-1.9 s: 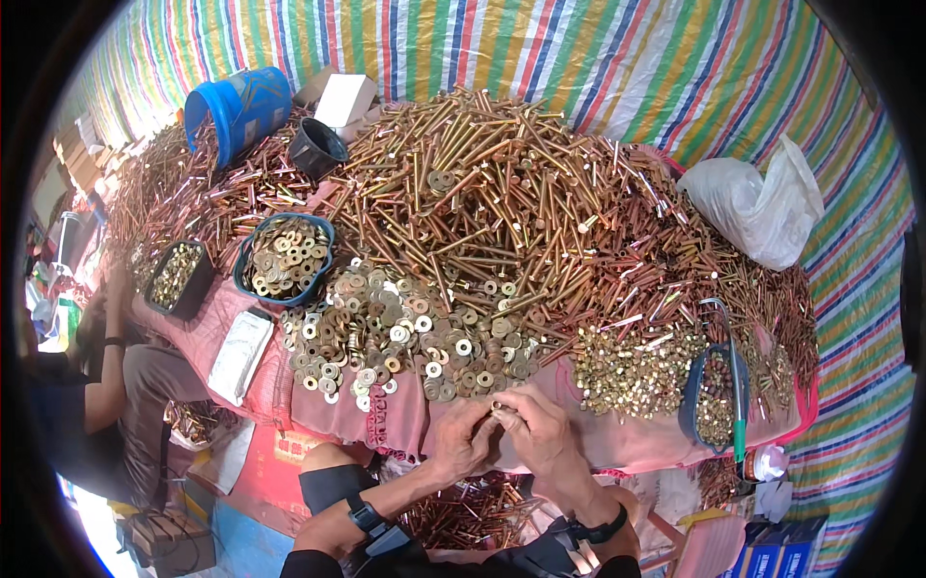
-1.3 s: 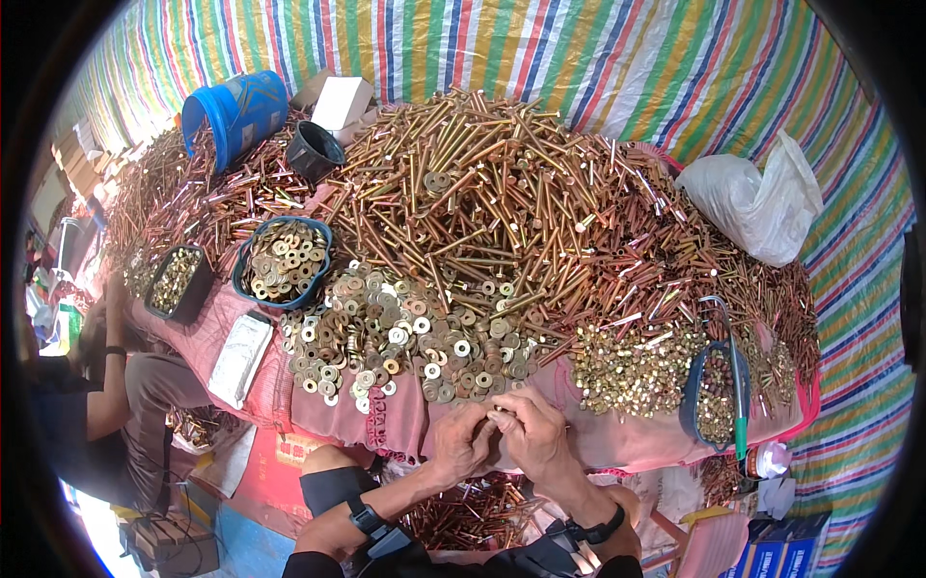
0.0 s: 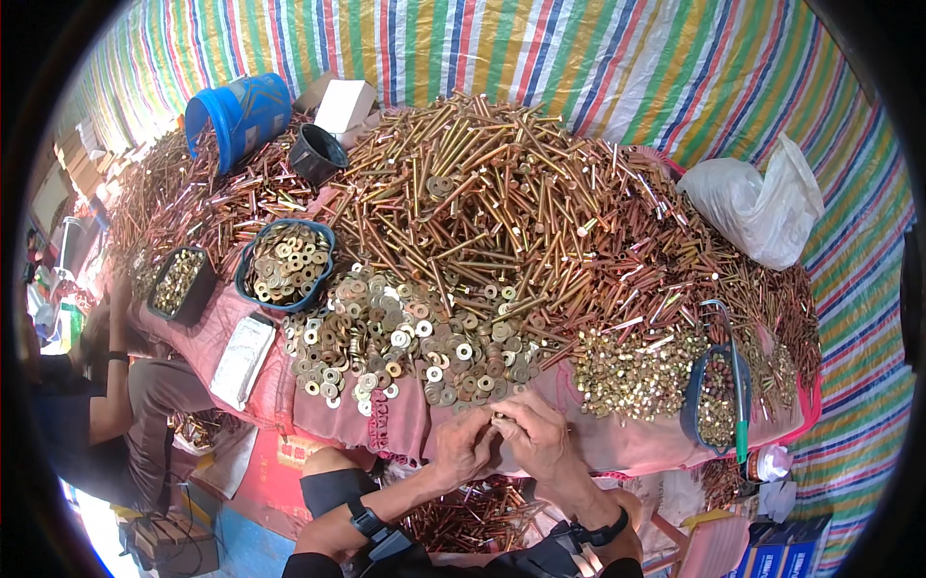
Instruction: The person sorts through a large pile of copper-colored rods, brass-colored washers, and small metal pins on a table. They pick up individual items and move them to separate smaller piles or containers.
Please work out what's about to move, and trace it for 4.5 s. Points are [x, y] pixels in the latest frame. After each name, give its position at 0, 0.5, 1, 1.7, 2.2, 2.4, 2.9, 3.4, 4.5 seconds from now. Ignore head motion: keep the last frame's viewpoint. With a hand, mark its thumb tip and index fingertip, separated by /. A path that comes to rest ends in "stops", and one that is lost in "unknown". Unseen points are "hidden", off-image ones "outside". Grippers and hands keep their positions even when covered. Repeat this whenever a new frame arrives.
long brass bolt: hidden hidden hidden hidden [543, 357] [542, 361] [541, 355] [502, 400] [478, 404]
long brass bolt: hidden hidden hidden hidden hidden [552, 368] [555, 362] [504, 407] [469, 407]
left hand: [495, 427]/[498, 413] [496, 428]/[497, 416] [495, 428]/[495, 419] [517, 468]/[501, 458] [517, 460]/[509, 457] [519, 459]/[509, 456] [500, 430]/[505, 412] [477, 417]/[489, 381] [490, 412]/[492, 408]
right hand: [496, 421]/[500, 405] [486, 426]/[502, 409] [489, 429]/[508, 414] [565, 360]/[560, 339] [565, 365]/[560, 354] [568, 364]/[561, 355] [571, 364]/[566, 353] [527, 403]/[515, 386] [553, 380]/[552, 375]

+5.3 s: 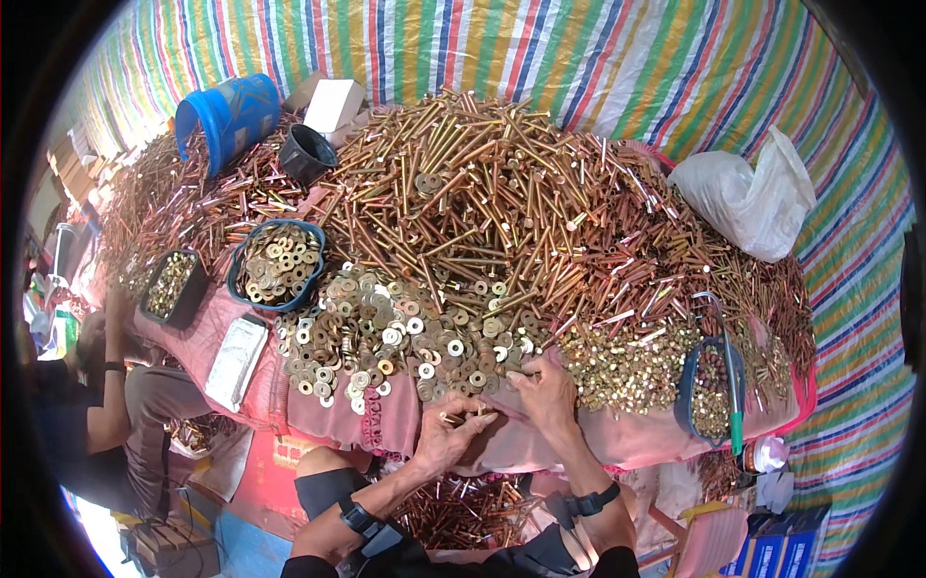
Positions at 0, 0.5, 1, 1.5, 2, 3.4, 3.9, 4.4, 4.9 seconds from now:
long brass bolt: [450, 419] [462, 426] [466, 430] stops
copper-colored metal sleeve: hidden hidden [532, 391] [499, 398] hidden hidden hidden hidden hidden
flat brass washer: [512, 380] [495, 402] [494, 409] [494, 410] hidden hidden hidden hidden hidden
left hand: [487, 418]/[487, 413] [496, 418]/[497, 404] [497, 417]/[500, 405] [495, 419]/[497, 400] [488, 414]/[488, 388] [484, 418]/[496, 398] stops
right hand: [515, 375]/[525, 375] [501, 396]/[507, 407] [569, 344]/[538, 349] [507, 369]/[492, 366] [536, 356]/[540, 348] [496, 407]/[488, 395] stops

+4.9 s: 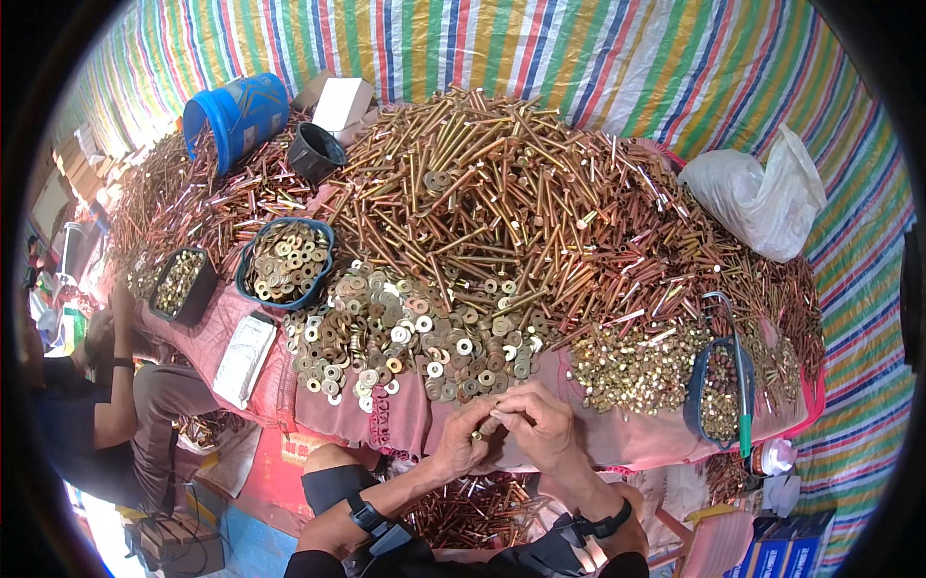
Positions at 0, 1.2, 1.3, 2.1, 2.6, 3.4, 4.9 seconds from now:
long brass bolt: [493, 412] [502, 414] [505, 433] hidden hidden hidden hidden
long brass bolt: [476, 435] [478, 437] [472, 433] [484, 399] [494, 405] [499, 397] [491, 396]
flat brass washer: hidden hidden hidden [519, 382] [504, 395] [497, 401] hidden
copper-colored metal sleeve: hidden hidden hidden hidden hidden [578, 342] [494, 390]
left hand: [487, 426]/[506, 401] [497, 420]/[508, 412] [498, 414]/[508, 406] [492, 405]/[498, 391] [500, 407]/[505, 400] [503, 402]/[512, 384] [501, 405]/[500, 384]
right hand: [501, 412]/[500, 399] [507, 413]/[510, 401] [519, 407]/[518, 400] [523, 374]/[532, 367] [510, 393]/[510, 402] [560, 344]/[568, 337] [556, 384]/[565, 373]

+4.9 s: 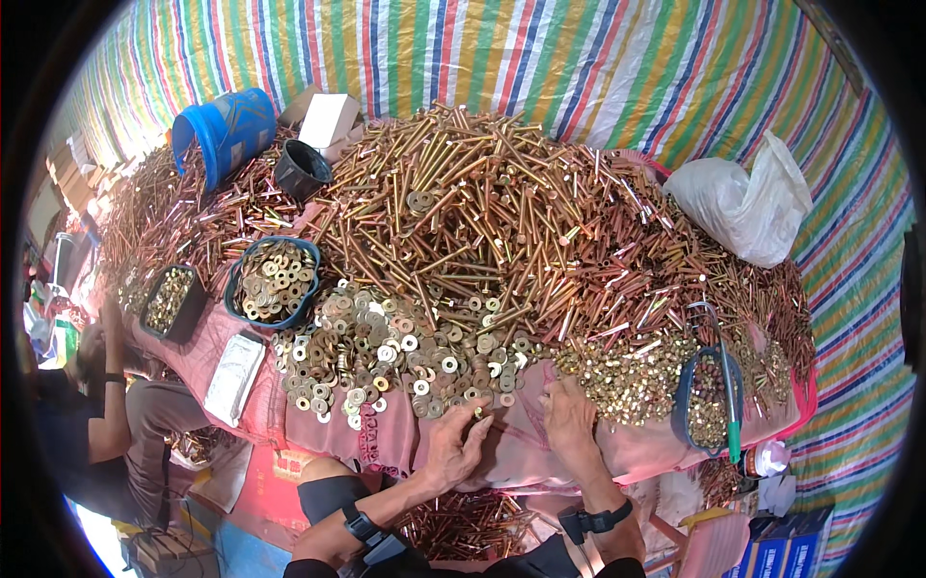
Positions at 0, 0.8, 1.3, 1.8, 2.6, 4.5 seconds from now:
left hand: [488, 421]/[487, 400] [485, 426]/[487, 404] [485, 427]/[487, 411] [486, 427]/[486, 416] [489, 434]/[487, 422] [508, 490]/[510, 478]
right hand: [543, 399]/[551, 387] [484, 416]/[485, 408] [481, 423]/[490, 398] [477, 426]/[491, 416] [481, 428]/[495, 417] [405, 225]/[424, 179]

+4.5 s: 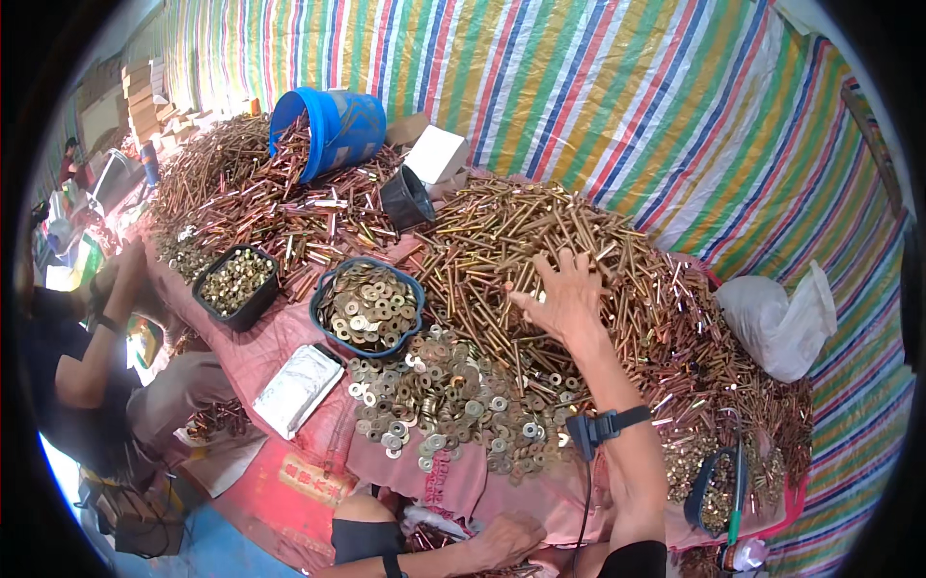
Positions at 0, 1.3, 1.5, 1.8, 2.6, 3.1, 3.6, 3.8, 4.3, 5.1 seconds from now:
left hand: [539, 545]/[542, 535] [526, 484]/[522, 465] [528, 486]/[523, 468] [527, 487]/[523, 470] [540, 481]/[540, 480] [545, 487]/[549, 482] [545, 487]/[549, 482] [546, 487]/[552, 481] [552, 488]/[556, 470] [554, 485]/[559, 477]
right hand: [518, 293]/[542, 255] [558, 400]/[554, 388] [577, 420]/[564, 401] [593, 437]/[590, 416] [566, 470]/[572, 462] [557, 472]/[565, 461] [570, 471]/[563, 471] [573, 467]/[569, 465] [615, 414]/[622, 406] [603, 427]/[614, 427]

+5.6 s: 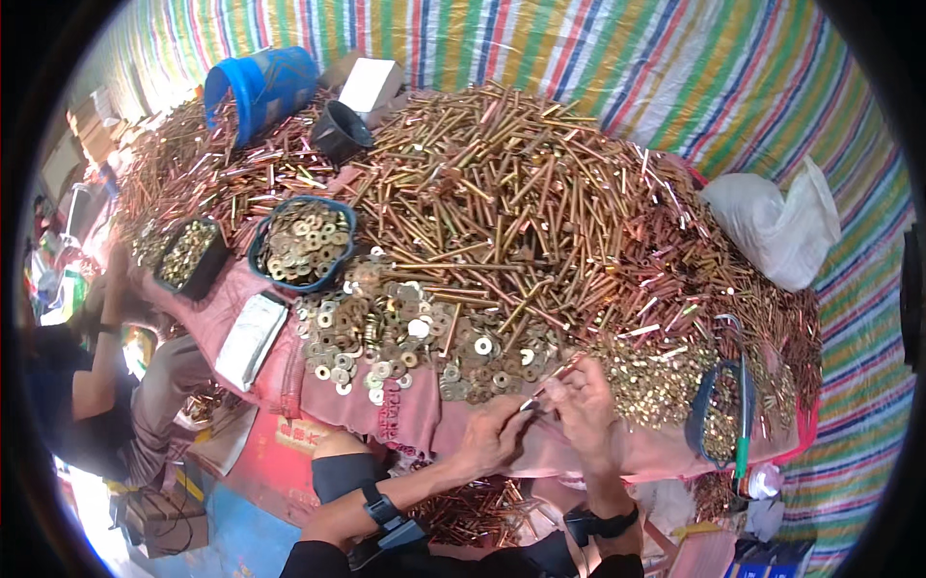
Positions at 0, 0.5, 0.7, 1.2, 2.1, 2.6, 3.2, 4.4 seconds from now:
long brass bolt: [524, 407] [525, 408] [522, 409] [502, 405] [527, 406] [525, 410] stops
copper-colored metal sleeve: [556, 377] [551, 395] [555, 392] hidden hidden hidden hidden hidden
small brass nut: hidden hidden hidden hidden [540, 398] [535, 407] [524, 409] [525, 408]
left hand: [527, 417]/[532, 405] [525, 415]/[531, 402] [523, 415]/[530, 403] [513, 415]/[514, 385] [521, 413]/[527, 392] [520, 419]/[525, 410] [516, 418]/[521, 409] [526, 424]/[523, 416]
right hand: [552, 382]/[563, 360] [544, 400]/[574, 365] [543, 402]/[567, 368] [586, 378]/[590, 372] [541, 403]/[533, 386] [531, 415]/[526, 396] [517, 418]/[525, 401] [582, 376]/[598, 368]

